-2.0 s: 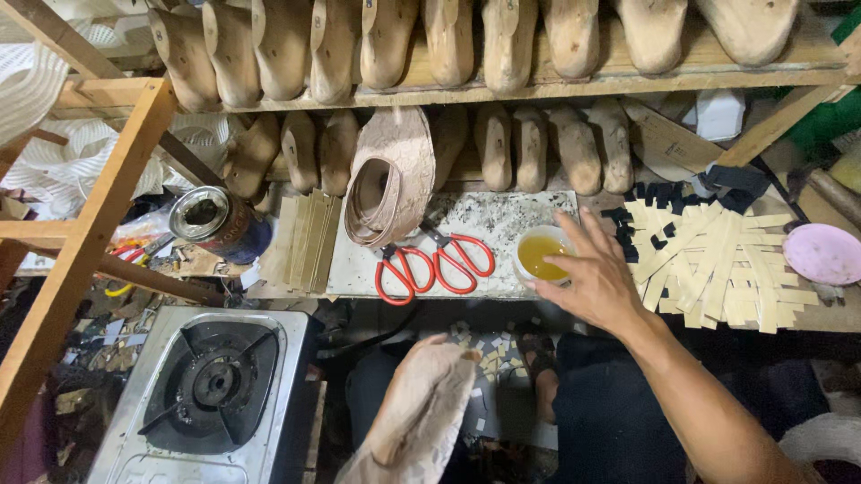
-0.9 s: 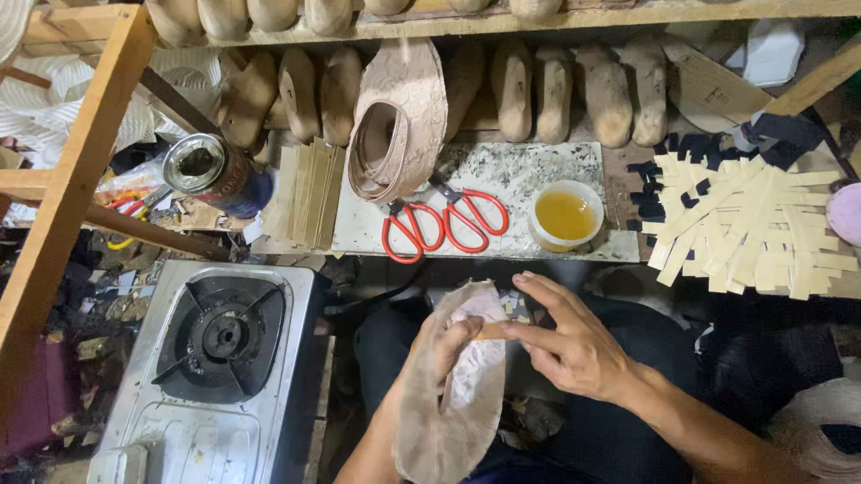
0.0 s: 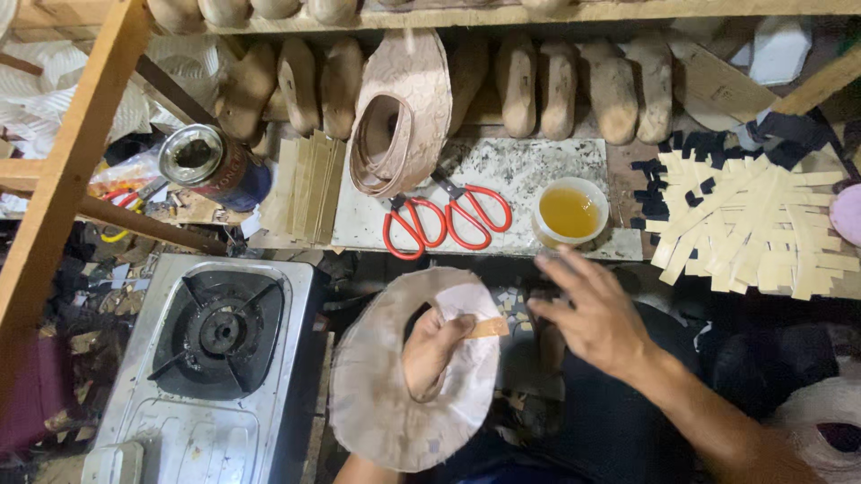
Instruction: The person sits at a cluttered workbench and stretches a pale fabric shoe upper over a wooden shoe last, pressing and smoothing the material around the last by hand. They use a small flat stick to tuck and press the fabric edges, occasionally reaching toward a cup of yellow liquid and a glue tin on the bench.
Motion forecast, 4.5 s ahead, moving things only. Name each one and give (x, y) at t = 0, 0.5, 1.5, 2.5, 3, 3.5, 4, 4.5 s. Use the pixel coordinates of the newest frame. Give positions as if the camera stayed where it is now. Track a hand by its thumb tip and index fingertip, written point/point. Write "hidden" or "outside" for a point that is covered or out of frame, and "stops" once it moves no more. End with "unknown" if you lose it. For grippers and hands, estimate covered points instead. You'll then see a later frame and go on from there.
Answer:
pale pink lace shoe upper with brown heel tab: (414, 368) (386, 372) (494, 376) (462, 364) (480, 372) (486, 361) (455, 348) (462, 353)
left hand: (470, 316)/(484, 312) (444, 326)/(461, 324) (494, 319)/(505, 301) (447, 288)/(458, 273) (473, 299)/(489, 282) (458, 290)/(470, 275) (457, 294)/(458, 272) (474, 299)/(476, 252)
right hand: (553, 309)/(530, 301) (556, 255)/(571, 219) (540, 324)/(525, 316) (554, 248)/(568, 234) (537, 319)/(509, 296) (519, 334)/(511, 284) (549, 250)/(564, 213) (530, 331)/(516, 302)

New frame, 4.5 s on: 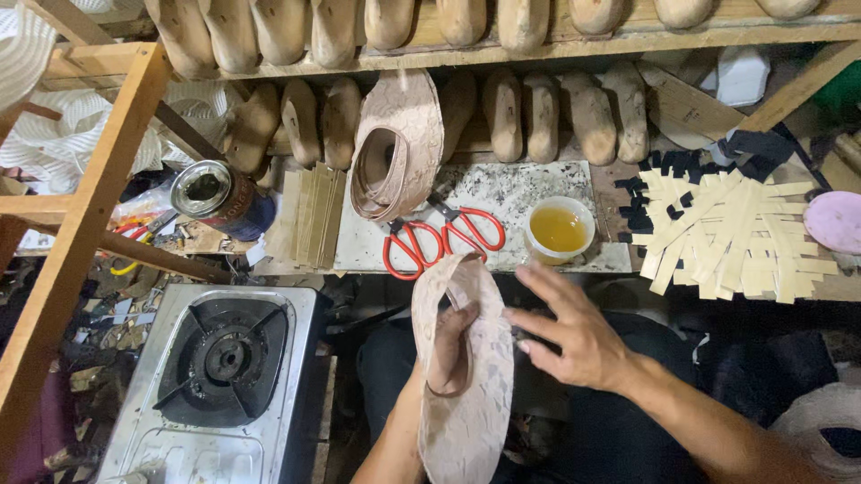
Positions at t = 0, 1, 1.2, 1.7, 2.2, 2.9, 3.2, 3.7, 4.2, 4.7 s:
pale pink lace shoe upper with brown heel tab: (463, 366) (466, 372) (438, 373) (441, 373) (470, 368) (451, 352) (451, 367) (439, 366) (462, 375) (456, 370)
left hand: (473, 312)/(472, 268) (476, 319)/(492, 313) (467, 340)/(482, 341) (462, 336)/(477, 340) (490, 335)/(508, 337) (469, 313)/(484, 313) (478, 343)/(496, 346) (463, 338)/(482, 341) (493, 350)/(515, 358) (483, 340)/(505, 347)
right hand: (528, 342)/(513, 314) (512, 347)/(505, 301) (530, 285)/(534, 253) (547, 278)/(560, 269) (533, 335)/(509, 315) (528, 351)/(515, 320) (534, 298)/(534, 269) (558, 275)/(571, 265) (542, 347)/(509, 331) (544, 356)/(517, 347)

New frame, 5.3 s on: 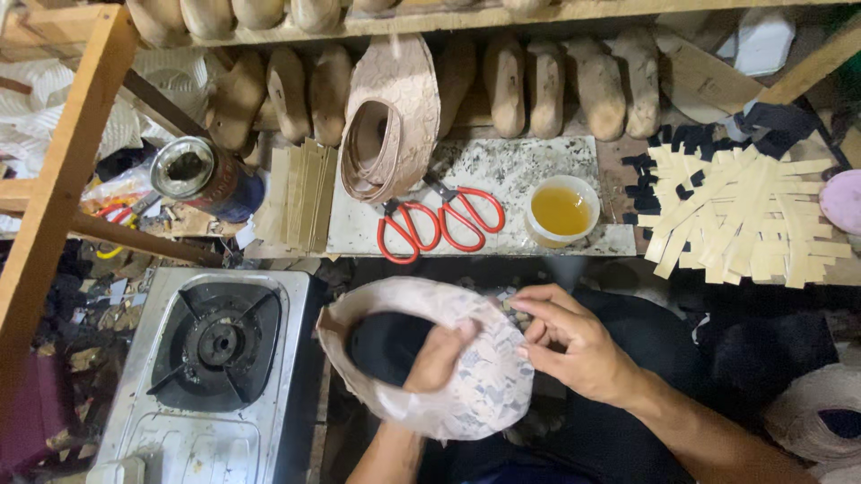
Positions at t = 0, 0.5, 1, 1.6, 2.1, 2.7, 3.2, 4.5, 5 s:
pale pink lace shoe upper with brown heel tab: (428, 358) (419, 375) (439, 385) (430, 379) (432, 389) (412, 375) (429, 381) (418, 373) (425, 365)
left hand: (470, 327)/(492, 322) (468, 342)/(488, 338) (493, 364)/(518, 344) (480, 343)/(504, 339) (486, 354)/(510, 342) (454, 321)/(466, 314) (464, 333)/(476, 309) (424, 319)/(452, 334) (424, 313)/(446, 329)
right hand: (524, 349)/(512, 307) (549, 252)/(558, 218) (549, 355)/(517, 342) (552, 343)/(528, 335) (541, 329)/(521, 322) (549, 246)/(561, 208) (540, 329)/(525, 305) (558, 279)/(554, 252) (563, 243)/(575, 229)

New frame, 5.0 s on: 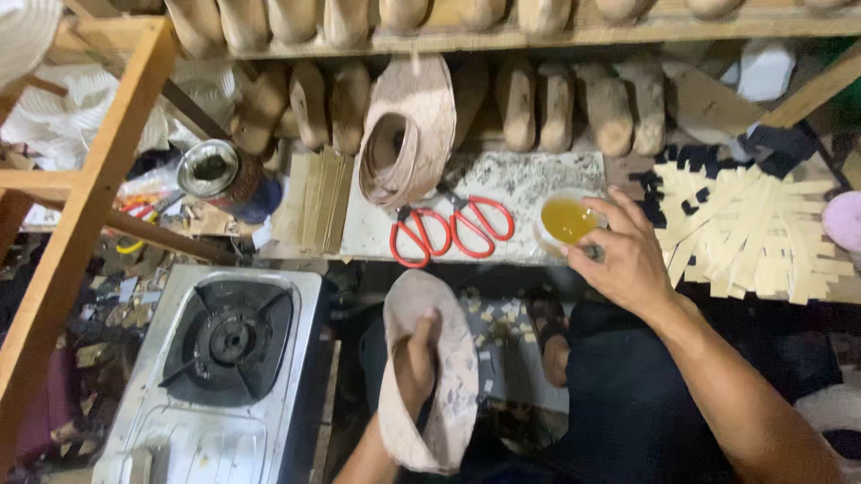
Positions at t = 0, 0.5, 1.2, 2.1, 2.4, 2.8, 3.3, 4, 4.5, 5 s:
pale pink lace shoe upper with brown heel tab: (429, 371) (460, 375) (457, 375) (463, 364) (475, 369) (470, 372) (476, 363) (455, 347) stops
left hand: (430, 320)/(451, 337) (470, 325)/(475, 298) (461, 319)/(468, 294) (474, 320)/(479, 302) (493, 323)/(497, 298) (493, 330)/(492, 298) (489, 314)/(490, 298) (482, 333)/(488, 347) (485, 324)/(487, 337) (494, 330)/(508, 324)
right hand: (567, 257)/(579, 244) (531, 340)/(507, 315) (543, 343)/(520, 328) (553, 270)/(564, 261) (533, 338)/(512, 315) (548, 331)/(519, 322) (544, 336)/(520, 329) (549, 259)/(565, 220) (539, 342)/(526, 317) (545, 350)/(519, 339)

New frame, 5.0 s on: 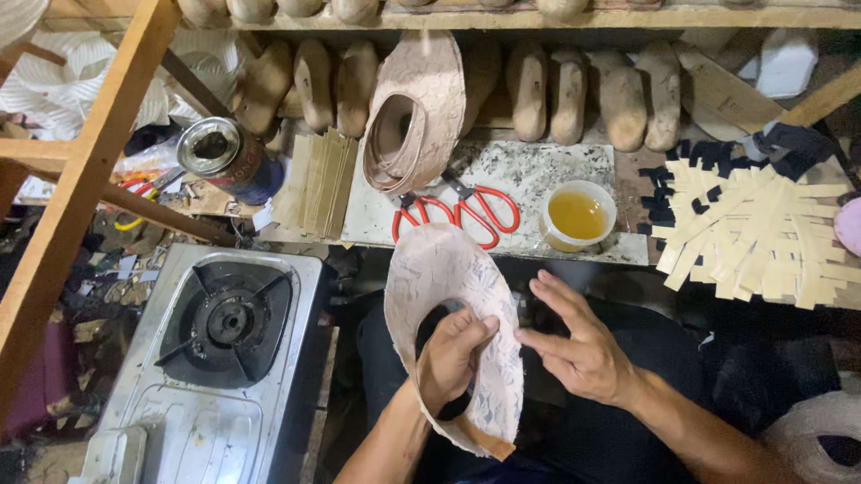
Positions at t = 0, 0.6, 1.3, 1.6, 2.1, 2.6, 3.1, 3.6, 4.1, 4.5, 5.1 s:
pale pink lace shoe upper with brown heel tab: (453, 339) (478, 338) (469, 323) (430, 344) (455, 321) (452, 308) (456, 313) (494, 326) (481, 322) (454, 318) (453, 335)
left hand: (492, 323)/(506, 317) (505, 316)/(515, 321) (488, 302)/(489, 314) (497, 339)/(504, 345) (467, 324)/(479, 331) (496, 331)/(512, 333) (496, 324)/(513, 326) (501, 319)/(518, 319) (504, 328)/(524, 330) (495, 324)/(510, 327) (515, 366)/(529, 358)
right hand: (543, 345)/(517, 332) (549, 325)/(525, 303) (526, 352)/(532, 295) (544, 312)/(547, 271) (566, 248)/(578, 234) (545, 337)/(511, 317) (545, 354)/(524, 337) (542, 365)/(524, 369) (548, 353)/(526, 357) (566, 368)/(551, 365) (557, 430)/(594, 365)

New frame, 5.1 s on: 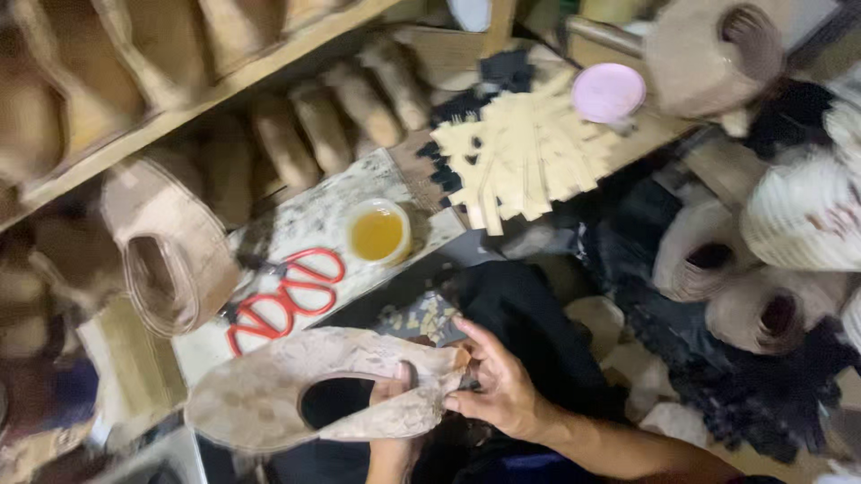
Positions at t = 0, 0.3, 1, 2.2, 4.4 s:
pale pink lace shoe upper with brown heel tab: (327, 387) (500, 300) (639, 326) hidden hidden
left hand: (405, 368)/(420, 349) (463, 381)/(467, 358) (538, 379)/(540, 358) (521, 371)/(518, 372) (504, 384)/(501, 383)
right hand: (453, 403)/(457, 323) (588, 347)/(620, 288) (665, 326)/(699, 295) (526, 229)/(542, 220) (493, 295)/(501, 289)

